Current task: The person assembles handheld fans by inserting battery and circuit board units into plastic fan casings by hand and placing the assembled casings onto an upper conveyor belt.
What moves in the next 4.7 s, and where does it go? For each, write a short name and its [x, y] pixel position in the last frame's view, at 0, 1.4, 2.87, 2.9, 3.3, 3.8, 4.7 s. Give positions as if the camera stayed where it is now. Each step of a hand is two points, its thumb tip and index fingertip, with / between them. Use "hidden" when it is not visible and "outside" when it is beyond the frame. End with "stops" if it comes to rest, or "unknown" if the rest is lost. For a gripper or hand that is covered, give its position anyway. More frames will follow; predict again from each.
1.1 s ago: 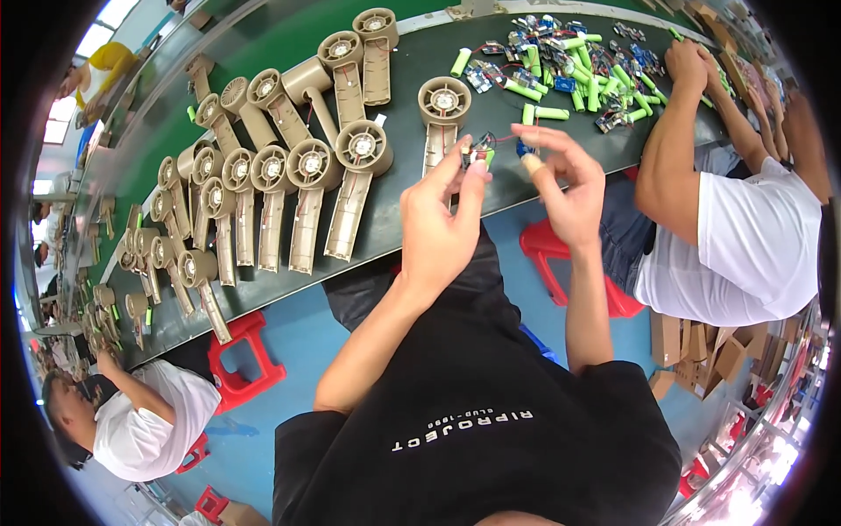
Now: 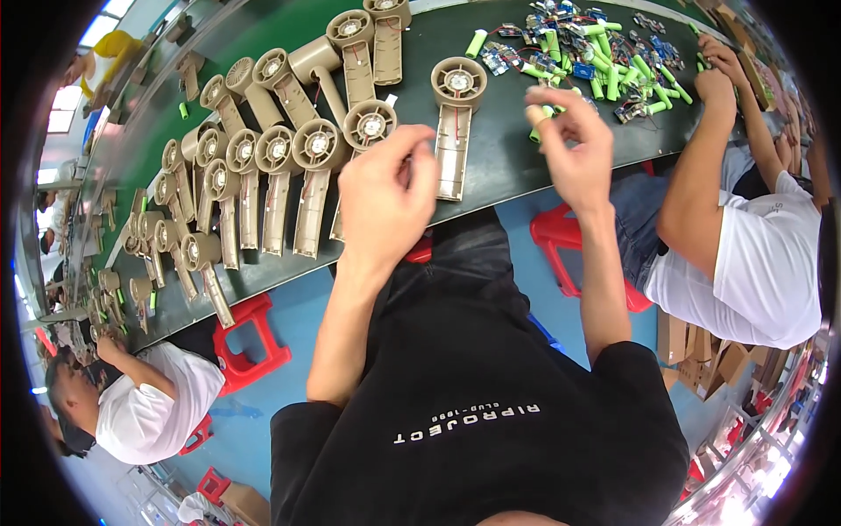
beige plastic fan casing: [455, 116] [466, 124] [459, 126] [460, 127] [458, 116] [244, 10] [217, 40]
left hand: [421, 148]/[426, 132] [442, 152]/[446, 121] [441, 160]/[451, 126] [441, 161]/[452, 127] [459, 162]/[450, 125] [255, 21]/[242, 18] outside
right hand: [536, 114]/[533, 94] [466, 134]/[465, 125] [470, 136]/[469, 129] [471, 136]/[470, 129] [482, 127]/[477, 113] [563, 106]/[565, 91] [570, 130]/[560, 114]

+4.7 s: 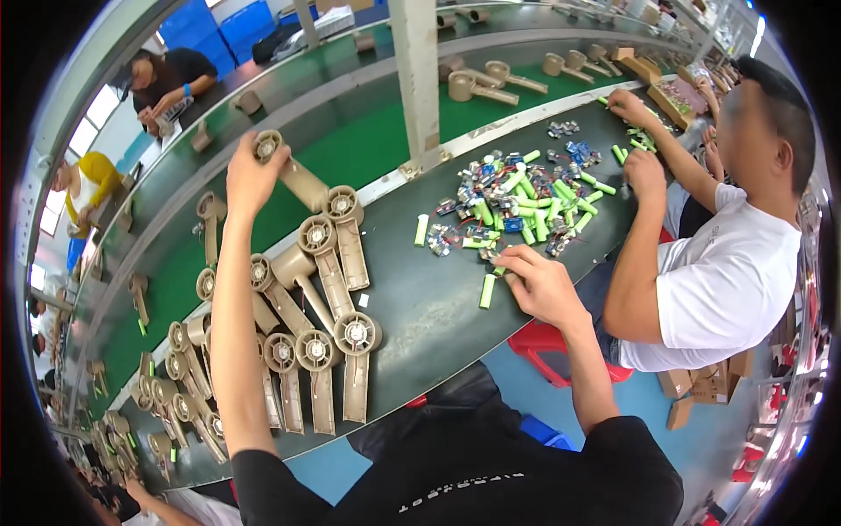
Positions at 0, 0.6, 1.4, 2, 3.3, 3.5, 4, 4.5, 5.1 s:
beige plastic fan casing: [289, 168] [422, 311] [417, 320] [417, 320] [425, 325] [424, 325] [418, 329] stops
green battery with circuit board: [490, 284] [490, 263] [446, 352] [418, 352] [412, 361] [413, 360] [409, 335] stops
left hand: [283, 153]/[258, 137] [437, 297]/[415, 256] [444, 355]/[430, 328] [429, 356]/[419, 333] [409, 339]/[405, 317] stops
right hand: [511, 274]/[500, 264] [510, 241]/[507, 236] [456, 344]/[450, 308] [452, 328]/[444, 317] [428, 319]/[423, 314] [430, 318]/[426, 312] [426, 324]/[425, 318] [425, 321]/[423, 316] [429, 326]/[427, 311]

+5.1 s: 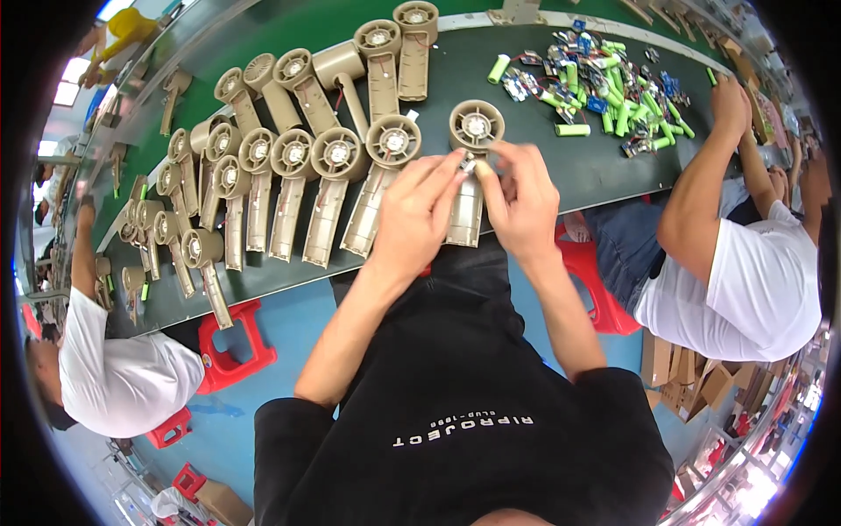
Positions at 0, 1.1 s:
beige plastic fan casing: [470, 162] [274, 15]
green battery with circuit board: [467, 167] [245, 37]
left hand: [457, 178]/[462, 153] [222, 95]/[212, 99]
right hand: [481, 175]/[487, 155] [407, 14]/[427, 31]

